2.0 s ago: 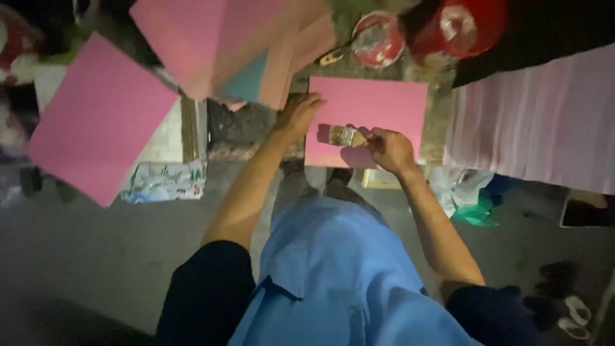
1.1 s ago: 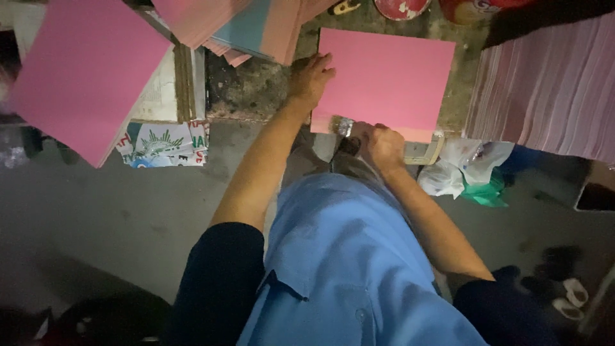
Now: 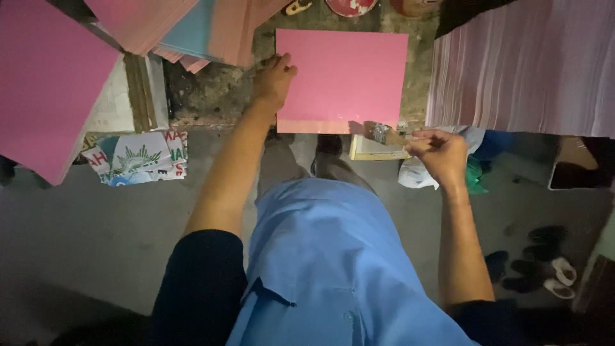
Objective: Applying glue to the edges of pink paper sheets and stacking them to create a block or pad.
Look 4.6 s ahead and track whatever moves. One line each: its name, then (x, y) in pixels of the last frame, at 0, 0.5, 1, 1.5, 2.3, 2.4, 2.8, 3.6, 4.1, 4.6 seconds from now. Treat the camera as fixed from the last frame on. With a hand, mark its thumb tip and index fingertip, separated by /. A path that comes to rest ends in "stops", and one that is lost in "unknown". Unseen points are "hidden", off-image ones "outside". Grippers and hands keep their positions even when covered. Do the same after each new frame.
wooden-handled glue brush: (392, 136) (335, 120) (386, 137) (390, 135) (412, 144) (380, 139) (391, 140) (423, 140) (342, 128) (379, 129)
left hand: (272, 104)/(291, 71) (274, 88)/(292, 69) (279, 85)/(291, 70) (274, 92)/(293, 71) (278, 87)/(290, 72) (273, 95)/(291, 72) (275, 89)/(291, 72) (280, 85)/(290, 71) (277, 85)/(290, 72) (274, 90)/(291, 68)
right hand: (407, 147)/(414, 137) (359, 127)/(360, 119) (399, 136)/(397, 133) (397, 134)/(398, 130) (422, 143)/(424, 139) (395, 141)/(391, 138) (404, 134)/(403, 133) (432, 136)/(433, 132) (347, 123)/(354, 118) (389, 123)/(390, 120)

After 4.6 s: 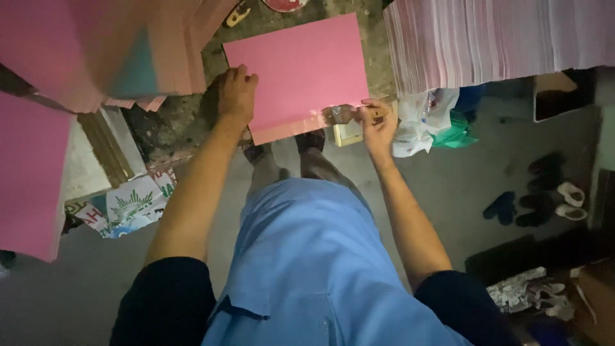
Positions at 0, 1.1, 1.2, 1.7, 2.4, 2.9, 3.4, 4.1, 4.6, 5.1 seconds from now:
wooden-handled glue brush: (354, 114) (392, 106) (404, 107) (403, 108) (392, 113) (381, 112) (372, 113) (368, 114) (341, 121) (329, 122)
left hand: (242, 104)/(251, 78) (255, 100)/(251, 78) (249, 98)/(251, 84) (250, 99)/(253, 85) (247, 100)/(252, 83) (250, 111)/(254, 83) (277, 106)/(326, 93) (283, 102)/(329, 95) (250, 103)/(282, 94) (250, 102)/(278, 92)
right hand: (362, 107)/(363, 103) (398, 98)/(405, 93) (412, 98)/(413, 95) (412, 106)/(412, 104) (405, 107)/(404, 104) (394, 104)/(397, 103) (383, 108)/(381, 103) (380, 108)/(378, 109) (348, 134)/(337, 123) (340, 119)/(337, 117)

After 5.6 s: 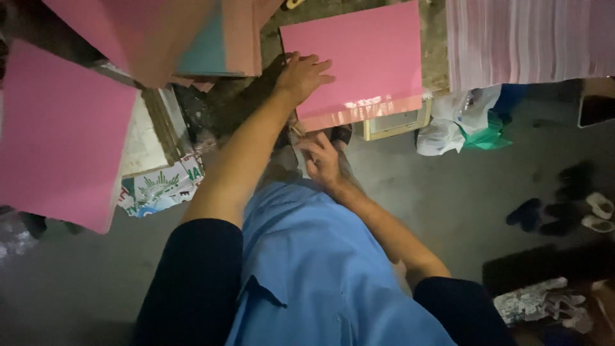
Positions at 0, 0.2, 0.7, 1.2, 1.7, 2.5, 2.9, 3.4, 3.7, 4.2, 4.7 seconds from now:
wooden-handled glue brush: (303, 139) (332, 126) (323, 136) (452, 104) (442, 109) (416, 109) (314, 133) (389, 69) outside outside outside
left hand: (302, 83)/(332, 79) (302, 82)/(332, 80) (306, 86)/(332, 79) (322, 77)/(328, 80) (314, 80)/(326, 84) (319, 77)/(325, 79) (313, 80)/(327, 80) (314, 93)/(324, 74) (314, 112)/(333, 85) (335, 132)/(343, 87) (341, 131)/(347, 96)
right hand: (312, 153)/(296, 146) (343, 131)/(342, 127) (332, 133)/(329, 129) (469, 99)/(466, 104) (456, 103)/(458, 103) (415, 113)/(410, 106) (320, 155)/(307, 136) (430, 71)/(426, 85) outside outside (389, 130)/(384, 119)

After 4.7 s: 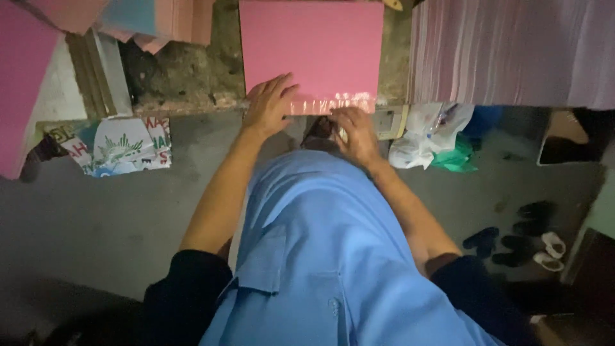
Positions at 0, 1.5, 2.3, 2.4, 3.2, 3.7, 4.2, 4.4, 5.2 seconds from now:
left hand: (288, 122)/(296, 88) (267, 125)/(245, 107) (268, 123)/(248, 107) (267, 124)/(249, 109) (358, 109)/(365, 106) (369, 112)/(373, 107) (370, 113)/(369, 106) (368, 112)/(369, 107) (363, 109)/(373, 102)
right hand: (332, 130)/(327, 118) (365, 117)/(375, 108) (370, 119)/(376, 109) (369, 119)/(375, 110) (375, 122)/(379, 116) (372, 121)/(370, 111) stops

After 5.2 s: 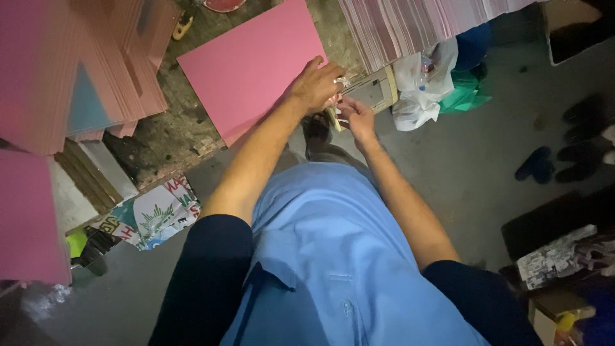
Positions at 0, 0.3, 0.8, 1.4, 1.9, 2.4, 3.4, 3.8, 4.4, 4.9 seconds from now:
left hand: (331, 101)/(338, 90) (333, 100)/(336, 86) (335, 98)/(335, 85) (311, 118)/(302, 99) (318, 111)/(314, 96) (332, 92)/(326, 79) (333, 96)/(324, 91) (334, 97)/(326, 92) (306, 109)/(301, 93) (270, 131)/(253, 106)
right hand: (341, 107)/(340, 98) (347, 109)/(345, 97) (338, 87)/(339, 97) (335, 95)/(341, 87) (342, 91)/(341, 87) (344, 93)/(345, 82) (337, 96)/(344, 84) (334, 91)/(336, 82) (332, 93)/(335, 90) (312, 112)/(299, 98)

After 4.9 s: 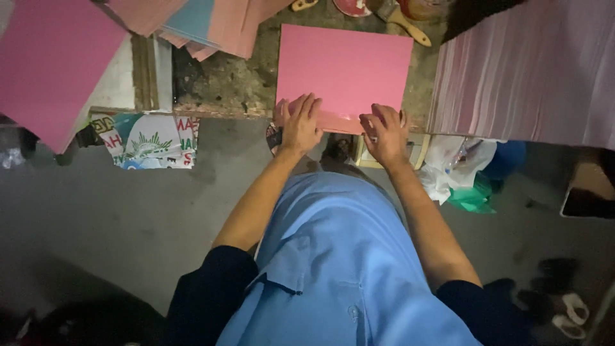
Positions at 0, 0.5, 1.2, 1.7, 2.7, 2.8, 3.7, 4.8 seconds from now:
left hand: (318, 128)/(320, 99) (283, 126)/(285, 98) (289, 119)/(289, 97) (329, 121)/(332, 99) (332, 115)/(333, 100) (332, 115)/(333, 100) (335, 113)/(333, 100) (373, 129)/(385, 95)
right hand: (365, 134)/(364, 116) (330, 128)/(326, 109) (335, 123)/(333, 104) (335, 118)/(339, 114) (334, 112)/(340, 110) (334, 112)/(340, 110) (338, 106)/(347, 84) (386, 117)/(388, 116)

